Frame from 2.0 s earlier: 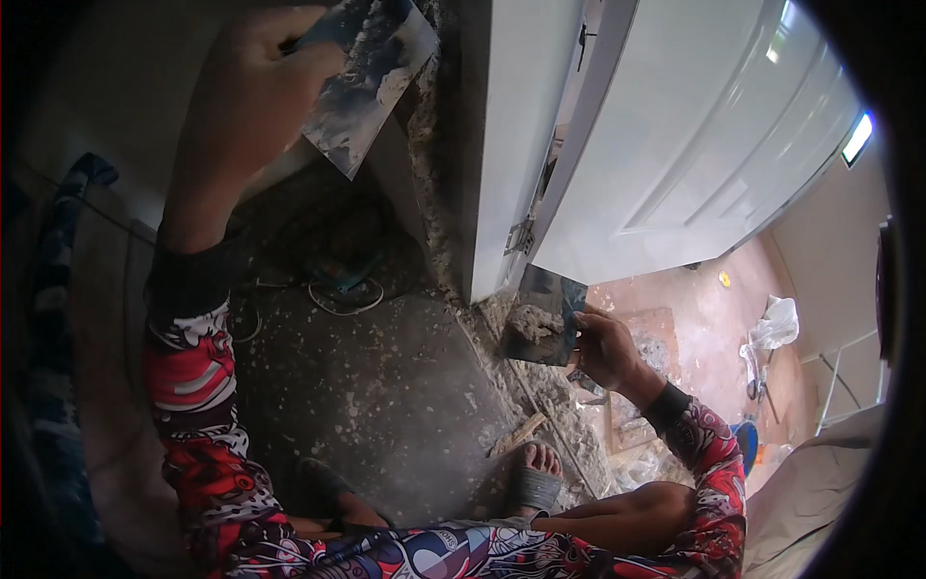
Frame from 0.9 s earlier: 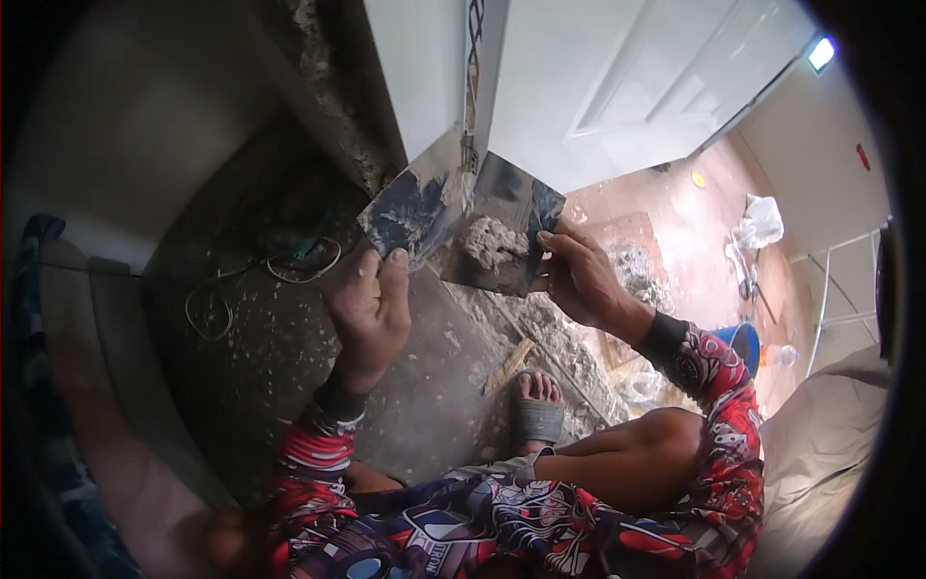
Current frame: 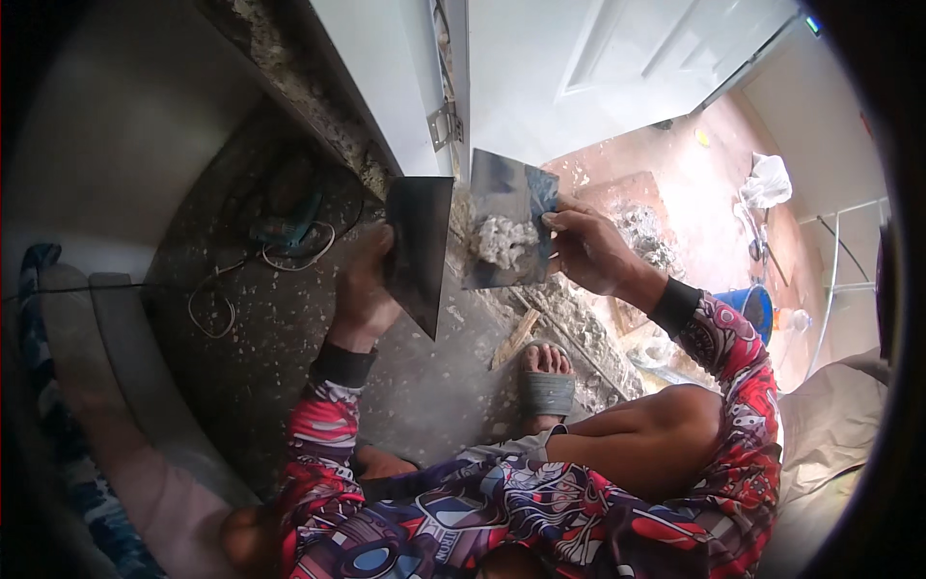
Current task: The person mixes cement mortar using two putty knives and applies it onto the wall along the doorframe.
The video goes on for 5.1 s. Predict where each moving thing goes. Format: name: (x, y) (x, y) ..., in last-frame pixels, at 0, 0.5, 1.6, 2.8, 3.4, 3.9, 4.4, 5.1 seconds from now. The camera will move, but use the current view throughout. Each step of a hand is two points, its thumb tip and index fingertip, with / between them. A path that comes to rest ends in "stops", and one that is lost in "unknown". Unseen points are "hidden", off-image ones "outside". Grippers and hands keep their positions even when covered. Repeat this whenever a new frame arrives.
rectangular steel putty knife: (418, 250) (460, 250) (400, 225) (320, 1) (378, 111) (397, 157) (411, 190) (422, 237)
rectangular steel putty knife: (509, 221) (515, 230) (550, 188) (554, 183) (557, 188) stops
left hand: (378, 230)/(405, 224) (445, 225)/(465, 223) (360, 234)/(366, 212) (257, 76)/outside (324, 146)/(331, 84) (355, 183)/(365, 137) (377, 217)/(386, 174) (405, 267)/(408, 247)
right hand: (549, 210)/(531, 204) (553, 222)/(534, 217) (586, 195)/(564, 181) (595, 193)/(571, 172) (599, 194)/(576, 178) (601, 192)/(578, 178) (602, 194)/(575, 174) (595, 197)/(575, 184)

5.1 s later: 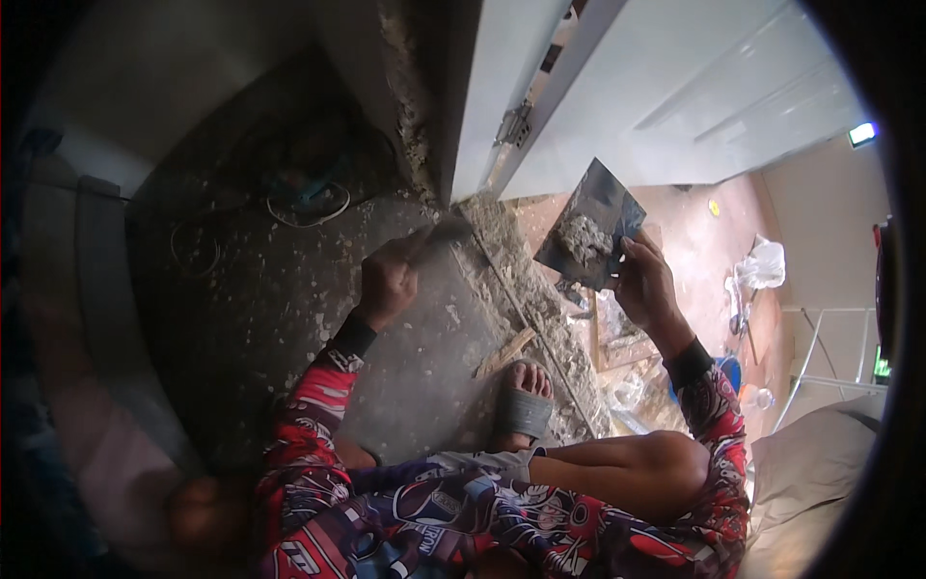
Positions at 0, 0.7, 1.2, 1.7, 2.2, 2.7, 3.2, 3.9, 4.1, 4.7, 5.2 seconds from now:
rectangular steel putty knife: (446, 232) (497, 252) (477, 258) (519, 250) (528, 264) (512, 294) (475, 210) outside outside (448, 29) (458, 233)
rectangular steel putty knife: (590, 227) (562, 248) (588, 226) (577, 225) (565, 236) (576, 240) (547, 243) (551, 240) (549, 240) (548, 243) (537, 238)
left hand: (420, 257)/(429, 237) (481, 236)/(494, 217) (451, 261)/(462, 239) (476, 259)/(498, 238) (486, 270)/(509, 261) (496, 280)/(502, 284) (441, 224)/(455, 209) outside (476, 5)/outside (447, 111)/(448, 65) (412, 201)/(444, 188)
right hand: (627, 240)/(610, 222) (593, 252)/(587, 248) (617, 239)/(607, 225) (614, 230)/(594, 215) (589, 236)/(575, 231) (597, 247)/(581, 238) (588, 249)/(568, 233) (589, 245)/(568, 230) (590, 245)/(567, 230) (589, 243)/(567, 230) (573, 233)/(550, 217)

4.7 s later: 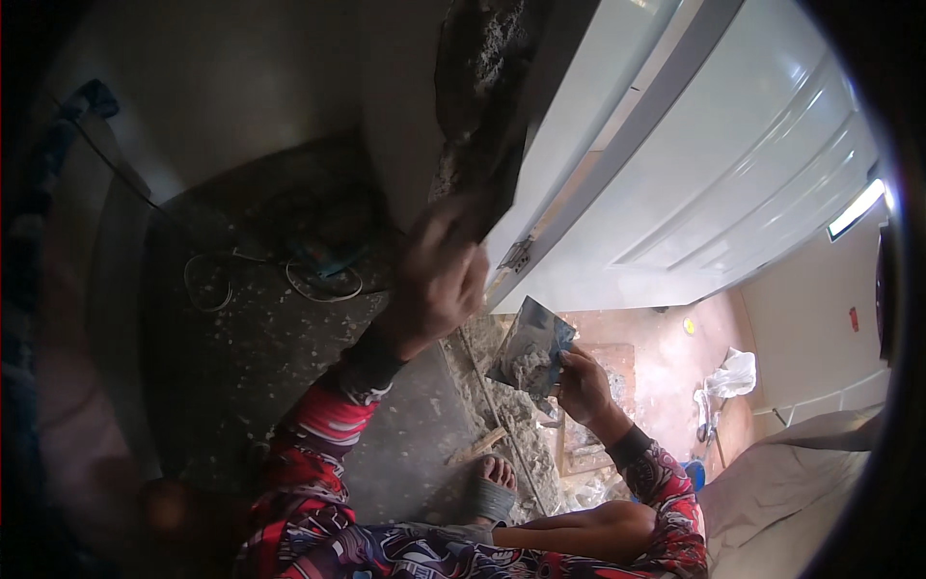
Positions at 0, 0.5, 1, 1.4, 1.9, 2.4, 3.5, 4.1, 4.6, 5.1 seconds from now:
rectangular steel putty knife: (495, 177) (462, 327) (451, 324) (476, 306) (460, 331) (448, 276) (510, 229) (435, 316) (477, 355) (493, 377)
rectangular steel putty knife: (531, 349) (524, 340) (536, 340) (535, 339) (563, 323) (570, 350) (598, 365) (574, 360) (557, 330) (551, 325)
left hand: (482, 234)/(490, 203) (433, 294)/(458, 289) (432, 305)/(444, 307) (456, 325)/(451, 327) (445, 344)/(446, 340) (423, 299)/(429, 275) (469, 242)/(489, 222) (414, 332)/(421, 319) (465, 364)/(466, 363) (482, 380)/(486, 376)
right hand: (565, 351)/(548, 339) (553, 339)/(536, 325) (570, 349)/(555, 330) (566, 351)/(553, 337) (597, 338)/(585, 322) (603, 357)/(588, 342) (629, 379)/(617, 360) (605, 368)/(593, 351) (587, 340)/(575, 324) (562, 344)/(553, 325)

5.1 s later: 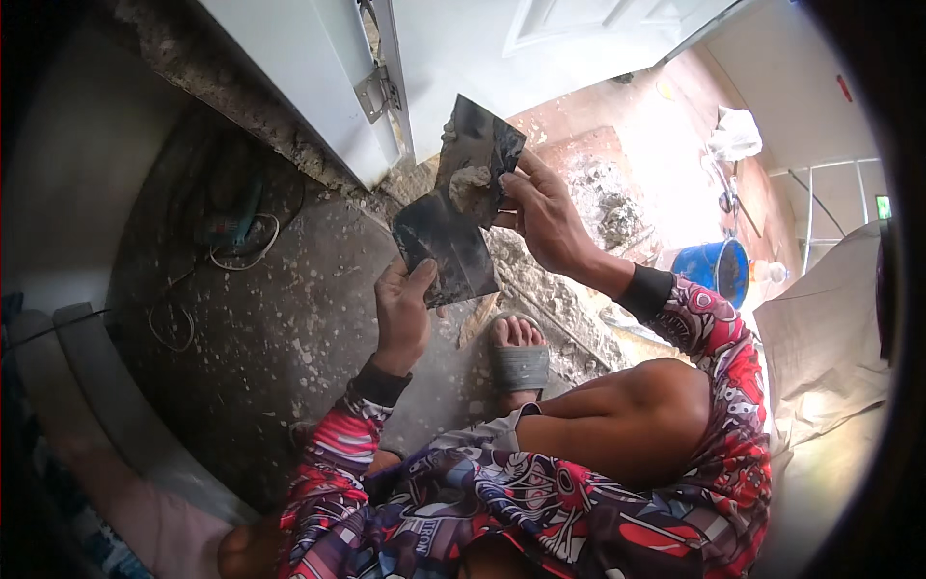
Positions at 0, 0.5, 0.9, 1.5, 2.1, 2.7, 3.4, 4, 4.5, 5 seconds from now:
rectangular steel putty knife: (444, 249) (466, 234) (360, 210) hidden hidden outside hidden (122, 4) (129, 19) (153, 46)
rectangular steel putty knife: (479, 156) (479, 169) (483, 214) (462, 202) (458, 209) (456, 214) (457, 210) (467, 207) stops
left hand: (432, 261)/(436, 252) (448, 246)/(457, 233) (333, 241)/(338, 213) (87, 69)/(78, 89) outside (261, 64)/(235, 16) unknown
right hand: (504, 174)/(482, 154) (504, 204)/(487, 206) (517, 207)/(490, 198) (508, 193)/(480, 180) (506, 197)/(477, 187) (504, 203)/(474, 190) (502, 198)/(473, 187) (512, 198)/(486, 184) stops

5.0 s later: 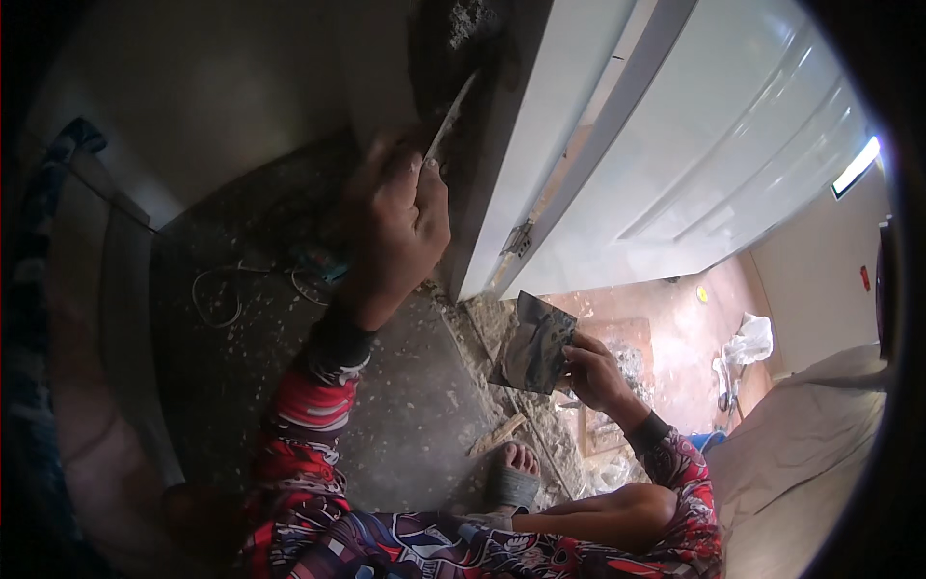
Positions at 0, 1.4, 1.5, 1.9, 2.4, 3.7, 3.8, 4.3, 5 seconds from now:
rectangular steel putty knife: (449, 122) (505, 317) (512, 313) (539, 365) (605, 327) (576, 332) (543, 311) (431, 126) (512, 110)
rectangular steel putty knife: (534, 345) (587, 361) (578, 366) (601, 352) (611, 377) (613, 374) (597, 369) (630, 321) (641, 360)
left hand: (435, 169)/(435, 156) (488, 342)/(484, 355) (492, 339)/(491, 351) (532, 372)/(540, 360) (598, 319)/(597, 313) (551, 325)/(566, 321) (509, 311)/(529, 294) (421, 184)/(405, 160) (520, 185)/(513, 135)
right hand: (567, 351)/(551, 336) (612, 373)/(603, 357) (602, 378)/(594, 366) (620, 367)/(615, 362) (626, 389)/(621, 381) (635, 381)/(627, 370) (624, 376)/(615, 365) (674, 330)/(649, 309) (689, 379)/(665, 354)

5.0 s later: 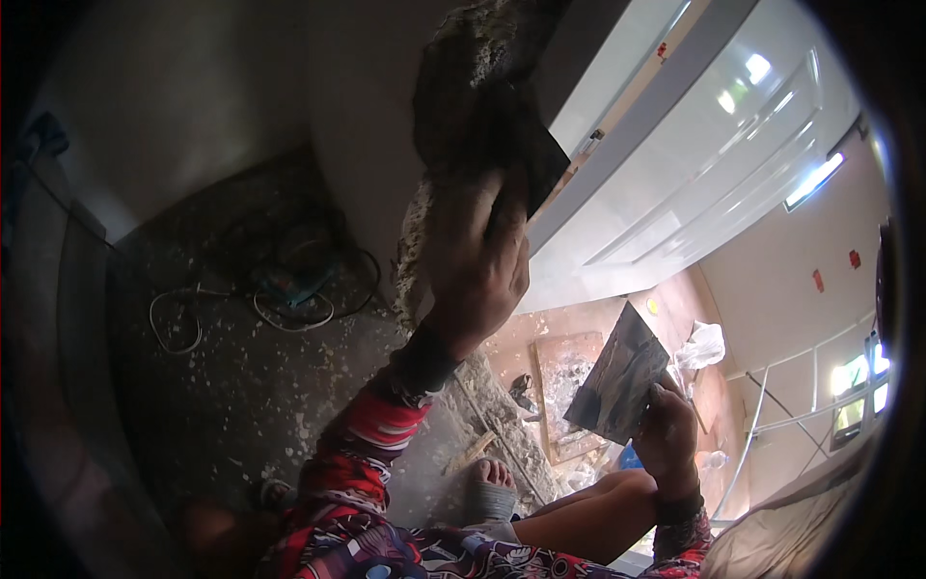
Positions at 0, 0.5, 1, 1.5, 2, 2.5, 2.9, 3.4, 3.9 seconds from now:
rectangular steel putty knife: (518, 152) (476, 195) (604, 114) (531, 214) (495, 268) (424, 344) (472, 388) (433, 372) (451, 392)
rectangular steel putty knife: (618, 376) (612, 371) (617, 371) (621, 369) (613, 367) (605, 358) (610, 347) (624, 430) (658, 408)
left hand: (517, 223)/(519, 177) (426, 285)/(436, 249) (493, 116)/(548, 86) (453, 210)/(500, 190) (437, 266)/(469, 251) (388, 348)/(407, 334) (446, 394)/(459, 381) (415, 380)/(422, 379) (438, 399)/(438, 400)
right hand: (662, 389)/(638, 369) (655, 386)/(635, 362) (653, 388)/(639, 370) (660, 386)/(644, 363) (656, 384)/(642, 357) (643, 369)/(626, 351) (642, 354)/(628, 341) (657, 422)/(642, 407) (676, 416)/(669, 407)

